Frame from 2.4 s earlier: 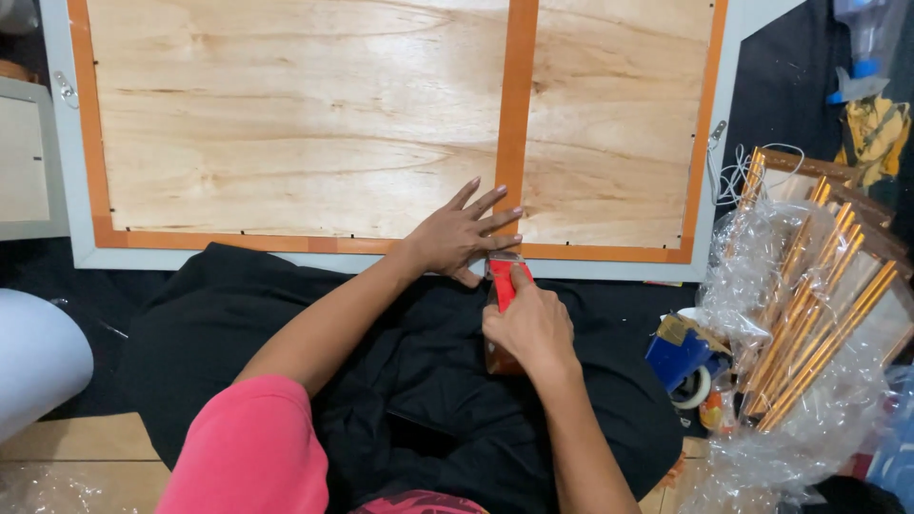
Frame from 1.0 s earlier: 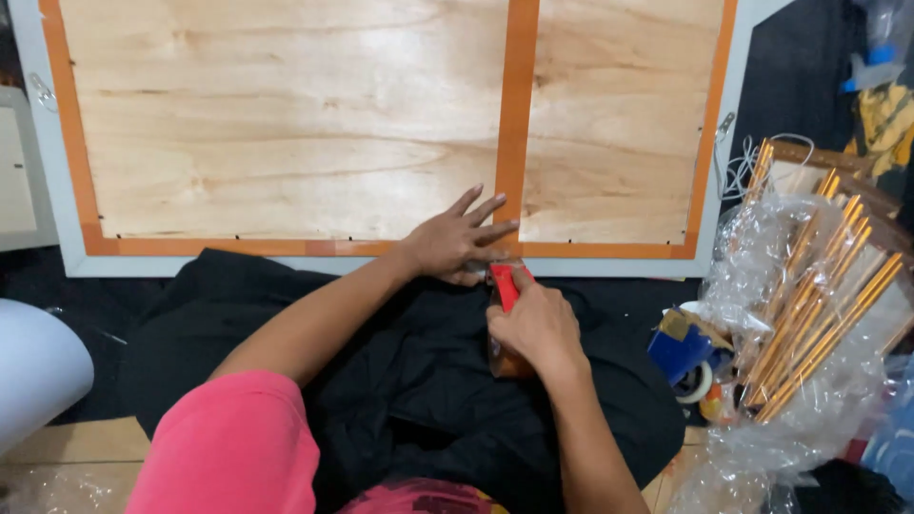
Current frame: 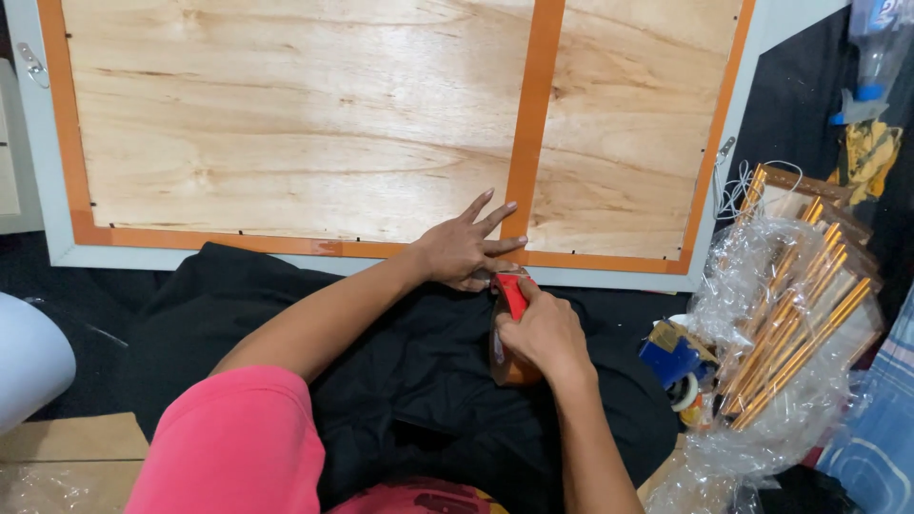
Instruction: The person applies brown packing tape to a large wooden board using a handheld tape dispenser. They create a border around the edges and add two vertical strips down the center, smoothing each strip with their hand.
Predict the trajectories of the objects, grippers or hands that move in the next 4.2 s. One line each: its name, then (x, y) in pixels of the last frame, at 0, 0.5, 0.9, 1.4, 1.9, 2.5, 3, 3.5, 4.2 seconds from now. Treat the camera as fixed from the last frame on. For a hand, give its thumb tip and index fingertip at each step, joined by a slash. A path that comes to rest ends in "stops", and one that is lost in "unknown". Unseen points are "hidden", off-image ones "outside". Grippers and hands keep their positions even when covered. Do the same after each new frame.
red tape dispenser with brown tape roll: (511, 320) (519, 324) (530, 319) (605, 273) (670, 216) (679, 226) (649, 195) (654, 175) (704, 227)
left hand: (484, 286)/(518, 270) (484, 286)/(521, 263) (483, 285)/(514, 261) (502, 259)/(527, 222) (497, 259)/(529, 214) (550, 211)/(531, 153) outside unknown
right hand: (505, 318)/(517, 284) (507, 310)/(515, 280) (508, 285)/(524, 281) (638, 266)/(623, 204) (712, 233)/(698, 204) (713, 245)/(708, 216) (684, 212)/(674, 190) (685, 187)/(682, 180) (739, 251)/(729, 218)

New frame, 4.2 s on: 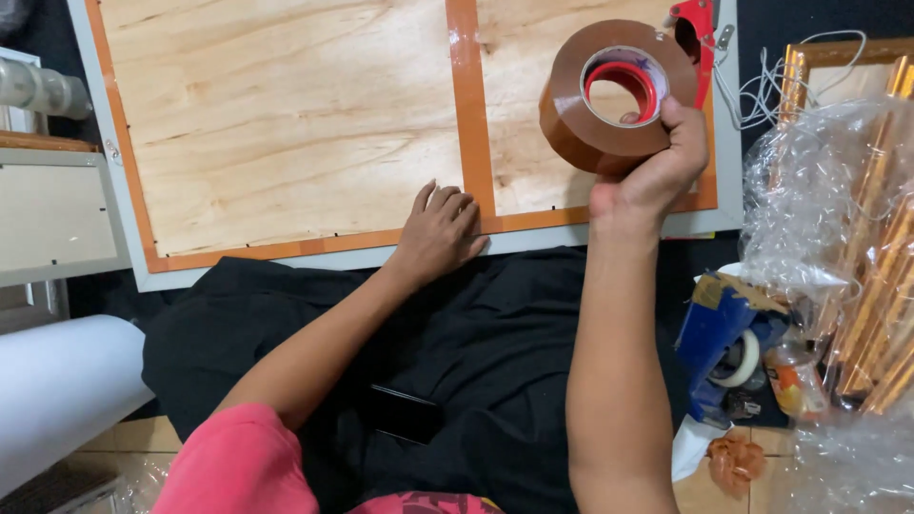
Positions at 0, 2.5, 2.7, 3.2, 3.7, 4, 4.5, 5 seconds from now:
red tape dispenser with brown tape roll: (628, 91) (573, 103) (578, 94) (597, 93) (528, 177) (452, 139) (417, 132) (474, 68)
right hand: (671, 101)/(666, 74) (603, 85)/(610, 60) (609, 73)/(623, 42) (623, 89)/(663, 45) (510, 208)/(547, 134) (420, 196)/(440, 107) (400, 174)/(393, 105) (448, 118)/(467, 45)

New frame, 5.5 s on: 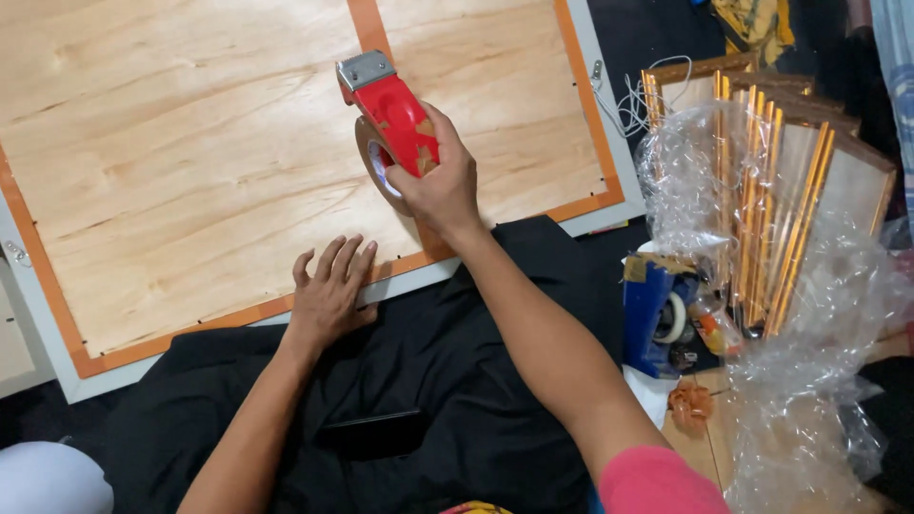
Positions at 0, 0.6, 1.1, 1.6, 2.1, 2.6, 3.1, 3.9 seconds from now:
red tape dispenser with brown tape roll: (391, 131) (399, 102) (399, 136) (414, 151) (417, 149) (417, 149) (417, 149) (418, 161)
left hand: (371, 300)/(376, 244) (542, 241)/(543, 205) (563, 243)/(557, 199) (561, 243)/(581, 185) (587, 213)/(616, 182) (587, 231)/(613, 187) (411, 286)/(411, 254) (342, 301)/(333, 272)
right hand: (389, 168)/(413, 101) (420, 156)/(460, 85) (431, 126)/(436, 126) (440, 140)/(472, 114) (586, 255)/(626, 235) (579, 270)/(630, 249) (484, 136)/(520, 112) (429, 173)/(456, 170)

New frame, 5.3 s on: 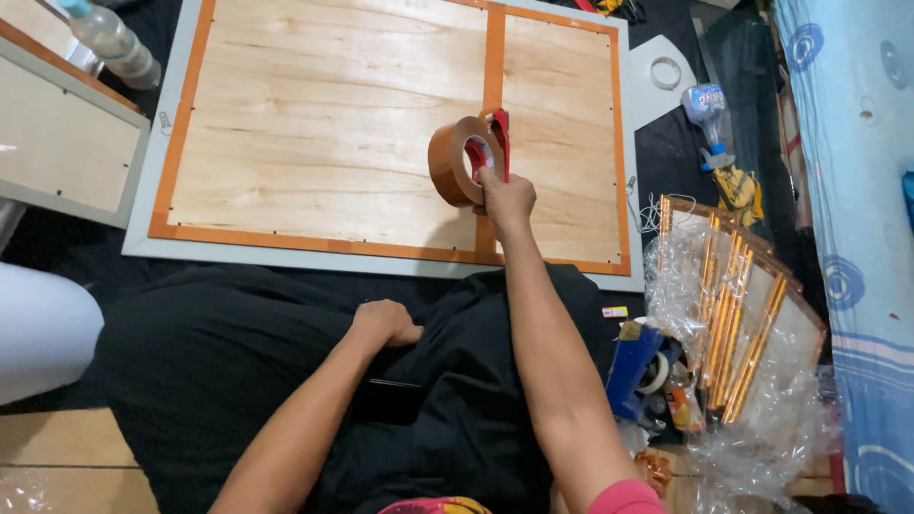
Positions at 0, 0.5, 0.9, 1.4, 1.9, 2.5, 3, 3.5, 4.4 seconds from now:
red tape dispenser with brown tape roll: (471, 158) (495, 148) (500, 160) (470, 165) (456, 149) (457, 145) (446, 151) (411, 204) (379, 271)
left hand: (422, 328)/(397, 325) (432, 329)/(418, 322) (437, 318)/(433, 309) (439, 313)/(447, 310) (431, 330)/(424, 331) (418, 316)/(412, 321) (389, 161)/(386, 164) (370, 179)/(372, 180) (369, 217)/(363, 224)
right hand: (476, 175)/(484, 186) (494, 165)/(497, 174) (488, 187)/(491, 181) (481, 178)/(485, 168) (470, 154)/(483, 142) (462, 162)/(480, 149) (451, 175)/(472, 147) (415, 222)/(432, 193) (370, 317)/(401, 253)

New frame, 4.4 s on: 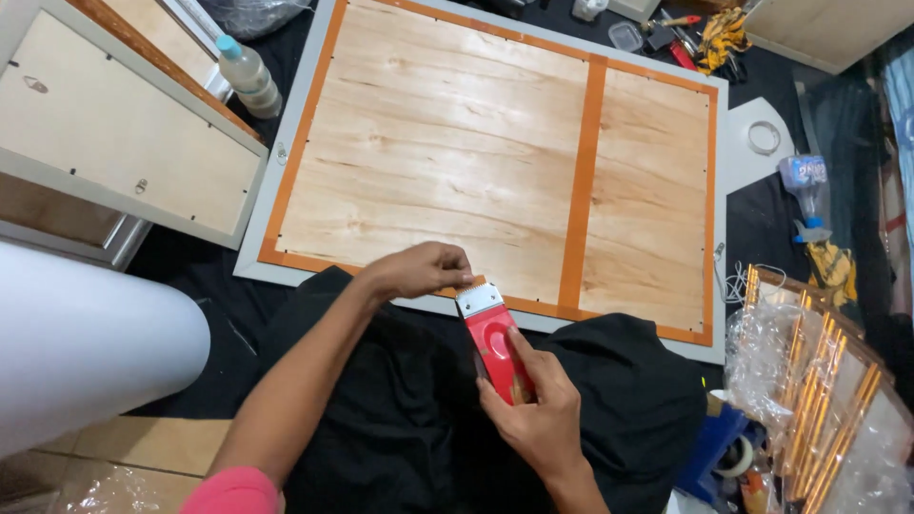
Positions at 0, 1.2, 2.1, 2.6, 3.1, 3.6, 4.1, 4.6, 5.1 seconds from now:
red tape dispenser with brown tape roll: (496, 346) (461, 166) (479, 76) (477, 66) stops
left hand: (473, 276)/(465, 281) (464, 86)/(455, 84) (481, 40)/(479, 37) (486, 40)/(481, 34) (488, 40)/(483, 32) (488, 41)/(480, 33) (488, 40)/(481, 35) (490, 41)/(483, 34) (490, 43)/(483, 28)
right hand: (481, 388)/(517, 329) (442, 183)/(476, 161) (464, 76)/(492, 76) (467, 62)/(492, 62) stops

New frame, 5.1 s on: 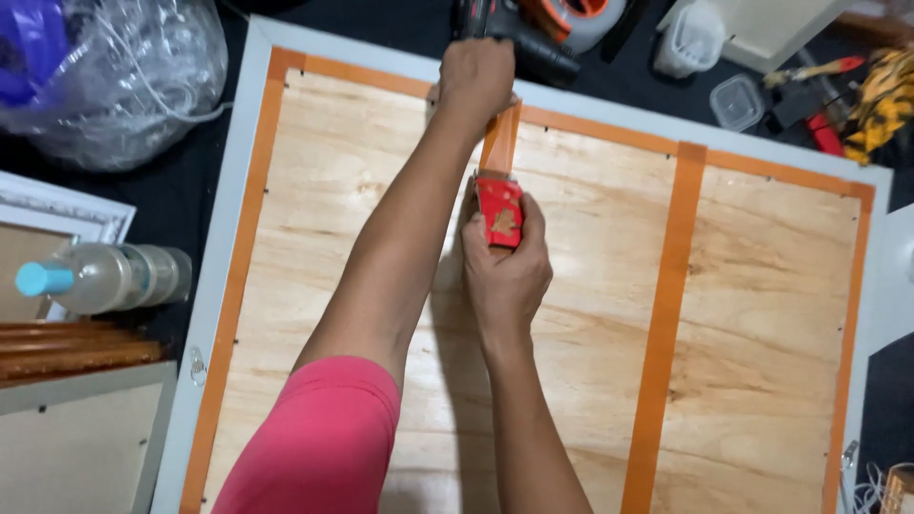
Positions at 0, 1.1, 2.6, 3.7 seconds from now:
red tape dispenser with brown tape roll: (497, 214) (501, 218) (497, 233) (478, 454)
left hand: (514, 98)/(503, 74) (529, 111)/(471, 10) (532, 106)/(476, 2) (536, 97)/(490, 52)
right hand: (480, 222)/(523, 196) (483, 228)/(523, 200) (487, 220)/(493, 228) (449, 497)/(479, 438)

